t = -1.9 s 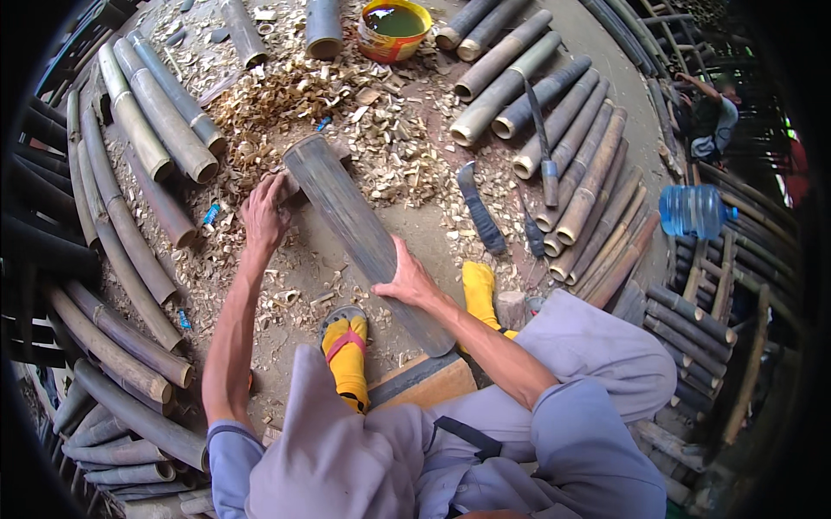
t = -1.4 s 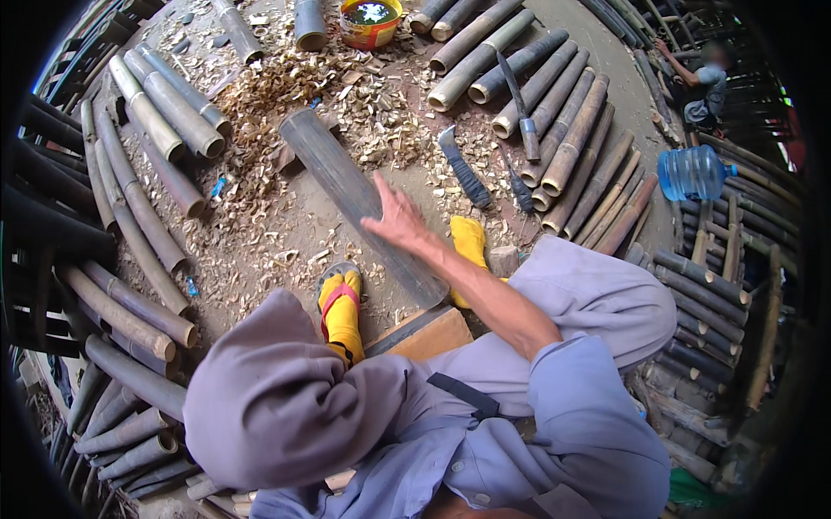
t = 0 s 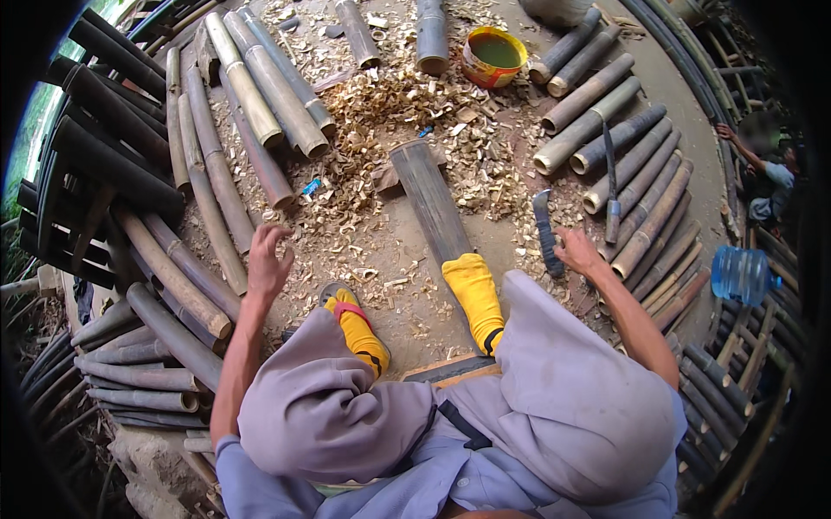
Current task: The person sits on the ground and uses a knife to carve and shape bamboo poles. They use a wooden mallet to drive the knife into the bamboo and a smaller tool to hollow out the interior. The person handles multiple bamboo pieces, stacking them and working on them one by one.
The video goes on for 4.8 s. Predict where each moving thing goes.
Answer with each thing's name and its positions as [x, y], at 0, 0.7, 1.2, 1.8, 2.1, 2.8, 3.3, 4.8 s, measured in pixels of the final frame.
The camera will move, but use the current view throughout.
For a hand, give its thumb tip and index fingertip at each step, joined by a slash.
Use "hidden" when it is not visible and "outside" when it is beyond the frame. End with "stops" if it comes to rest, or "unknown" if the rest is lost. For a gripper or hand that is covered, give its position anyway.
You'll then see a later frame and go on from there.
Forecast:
long machete knife: [612, 179] [612, 179] [609, 176] [605, 175] [537, 162] [516, 160] stops
left hand: [289, 251]/[290, 235] [300, 200]/[303, 186] [268, 222]/[277, 202] [249, 245]/[255, 228] [264, 227]/[271, 209] [275, 213]/[280, 199] stops
right hand: [559, 250]/[555, 232] [473, 224]/[469, 215] [595, 220]/[618, 201] [584, 213]/[602, 205] [520, 202]/[539, 194] [604, 259]/[634, 256] [610, 254]/[613, 265] [638, 290]/[634, 283]

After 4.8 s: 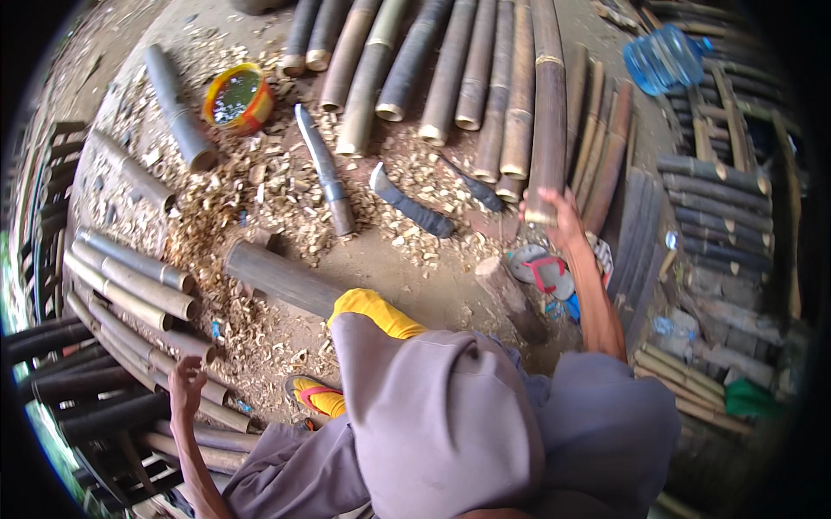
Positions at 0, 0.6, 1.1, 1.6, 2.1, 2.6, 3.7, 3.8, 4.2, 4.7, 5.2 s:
long machete knife: [325, 169] [325, 169] [325, 169] [325, 169] [325, 169] [325, 169] [325, 169] [325, 169] [333, 162] [318, 179] [304, 171]
long brown bamboo pole: [549, 104] [249, 215] [163, 320] [189, 347] [203, 363] [163, 363] [123, 333] [121, 333] [105, 325] [110, 320] [119, 332]
left hand: [203, 374]/[198, 360] [222, 276]/[190, 235] [156, 328]/[162, 314] [165, 374]/[169, 347] [177, 385]/[182, 360] [137, 420]/[119, 369] [140, 439]/[119, 416] [139, 442]/[119, 417] [144, 432]/[115, 411] [161, 421]/[118, 404] [209, 486]/[114, 400]
right hand: [543, 187]/[537, 178] [422, 55]/[362, 42] [326, 322]/[305, 291] [347, 323]/[318, 290] [332, 280]/[305, 262] [293, 288]/[264, 260] [287, 259]/[276, 229] [292, 249]/[285, 219] [347, 198]/[352, 159] [344, 173]/[329, 167] [316, 117]/[313, 122]

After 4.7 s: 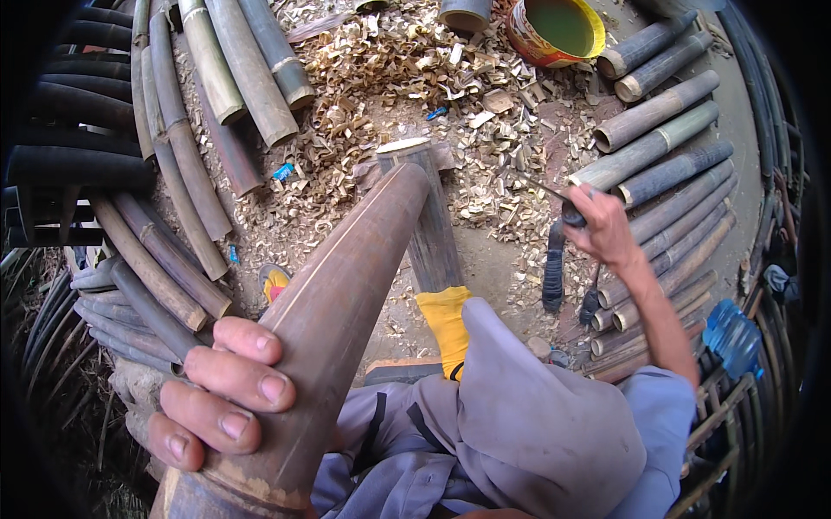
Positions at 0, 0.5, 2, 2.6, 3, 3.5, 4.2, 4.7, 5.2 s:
long machete knife: [551, 192] [539, 161] [587, 158] [583, 64] [426, 180] [281, 171] [314, 149] [333, 164] [335, 171]
long brown bamboo pole: [312, 357] [298, 353] [302, 49] stops
wooden log mallet: [539, 349] [539, 349] [539, 349] hidden hidden hidden [505, 287] [503, 267] [458, 191]
left hand: [321, 510]/[175, 444] outside/[170, 445] [317, 99]/[293, 74] [445, 213]/[442, 197] [478, 223]/[464, 209] [339, 204]/[336, 203] [301, 196]/[304, 202] [297, 200]/[281, 208] [296, 196]/[284, 192]
right hand: [569, 213]/[569, 198] [600, 146]/[595, 147] [571, 246]/[596, 207] [618, 116]/[622, 96] [531, 328]/[561, 303] [526, 367]/[554, 331] [486, 305]/[512, 256] [494, 306]/[521, 258] [471, 232]/[498, 147]

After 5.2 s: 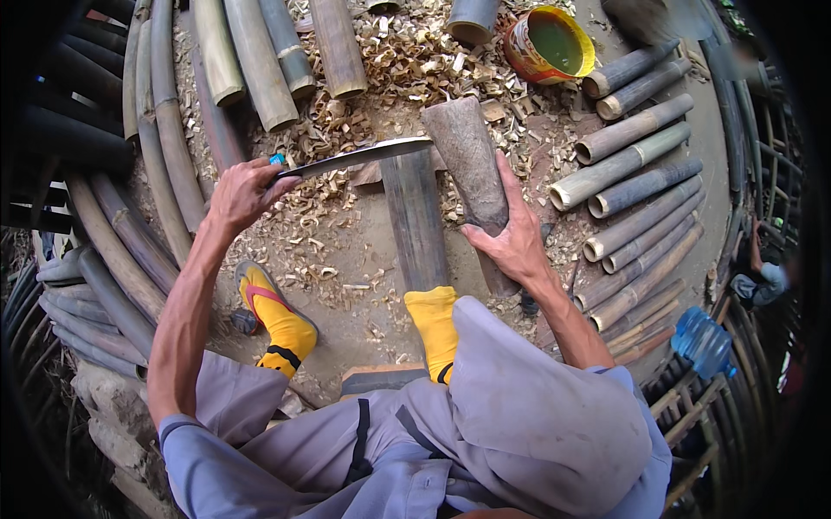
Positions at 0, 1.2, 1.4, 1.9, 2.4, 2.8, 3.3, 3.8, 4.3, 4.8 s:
long machete knife: [335, 161] [343, 160] [336, 167] [341, 167] [344, 172] [339, 172] [338, 178] [330, 177] [327, 171] [311, 167]
wooden log mallet: [475, 182] [443, 127] [542, 43] [535, 51] [482, 86] [478, 132] [470, 158] [460, 150] [478, 164] [482, 176]
left hand: [293, 181]/[279, 177] [308, 181]/[287, 180] [301, 186]/[280, 185] [309, 186]/[290, 183] [312, 185]/[287, 185] [311, 187]/[282, 186] [307, 193]/[278, 189] [300, 193]/[272, 190] [275, 211]/[265, 194] [263, 191]/[253, 182]
right hand: [470, 230]/[503, 151] [469, 166]/[439, 83] outside [481, 45]/[510, 12] [459, 157]/[501, 46] [491, 181]/[496, 113] [549, 55]/[548, 50] [482, 188]/[490, 171] [479, 210]/[491, 162] [484, 233]/[502, 170]

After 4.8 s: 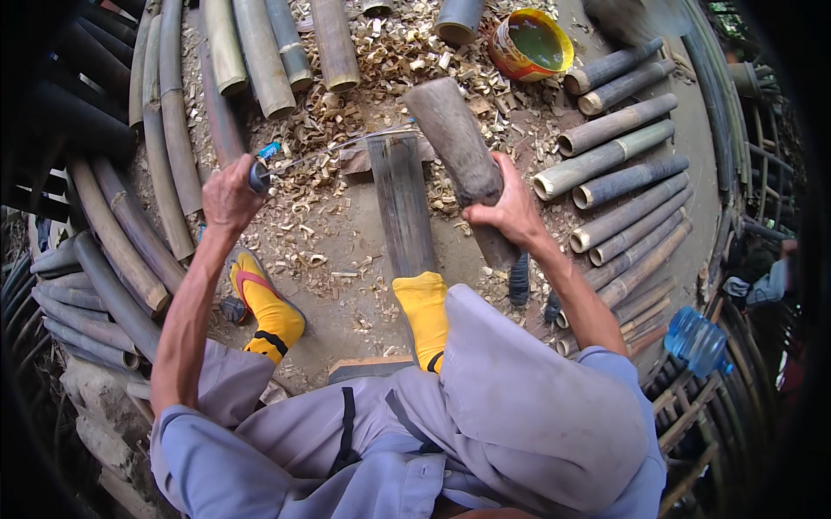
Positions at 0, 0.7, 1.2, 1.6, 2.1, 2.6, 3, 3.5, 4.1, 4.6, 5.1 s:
long machete knife: [305, 154] [331, 208] [332, 202] [333, 197] [330, 191] [331, 188] [331, 186] [354, 241] [504, 39] [388, 103] [321, 146]
wooden log mallet: [465, 158] [443, 184] [436, 328] [414, 255] [396, 246] [403, 377] [425, 351] [491, 212] [477, 227] [484, 228] [488, 229]
left hand: [260, 176]/[251, 166] [274, 219]/[269, 207] [269, 207]/[268, 197] [269, 199]/[270, 191] [266, 199]/[267, 189] [268, 196]/[268, 184] [266, 193]/[269, 182] [306, 297]/[300, 278] [468, 28]/[467, 20] [322, 133]/[316, 113] [263, 175]/[260, 161]
right hand: [467, 212]/[484, 155] [448, 238]/[475, 187] [464, 267]/[441, 274] [453, 224]/[431, 221] [454, 255]/[432, 217] [424, 326]/[405, 324] [438, 286]/[423, 285] [483, 253]/[510, 226] [468, 269]/[497, 233] [484, 268]/[507, 233] [488, 269]/[513, 225]

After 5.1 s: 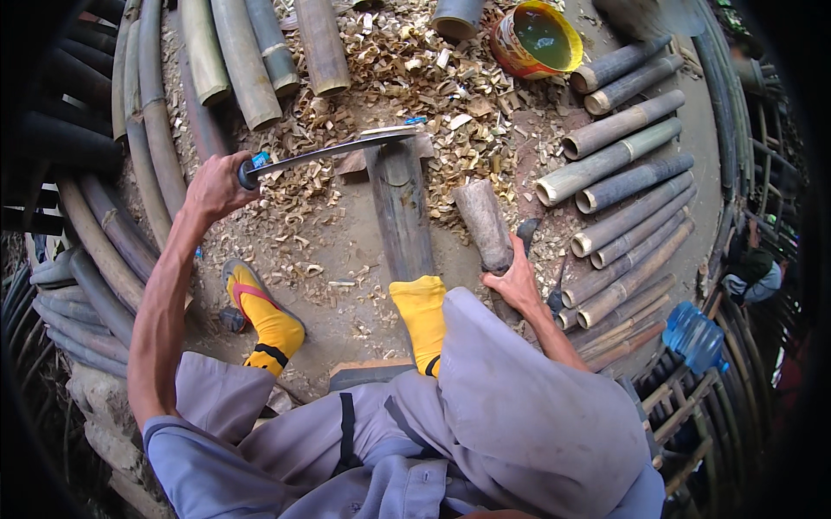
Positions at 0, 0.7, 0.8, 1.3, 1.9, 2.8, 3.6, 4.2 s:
long machete knife: [312, 154] [306, 151] [301, 156] [305, 159] [312, 158] [303, 168] [329, 205] [321, 202]
wooden log mallet: [488, 236] [421, 56] [491, 43] [530, 45] [520, 48] [485, 167] [494, 221] [406, 326]
left hand: [252, 188]/[248, 174] [244, 182]/[246, 169] [241, 185]/[243, 172] [243, 185]/[251, 167] [253, 187]/[253, 175] [256, 206]/[255, 189] [266, 220]/[262, 206] [258, 204]/[259, 192]
right hand: [487, 277]/[513, 230] [446, 94]/outside outside [442, 64]/outside [443, 87]/outside [482, 215]/[499, 166] [480, 259]/[512, 222] [449, 300]/[430, 266]

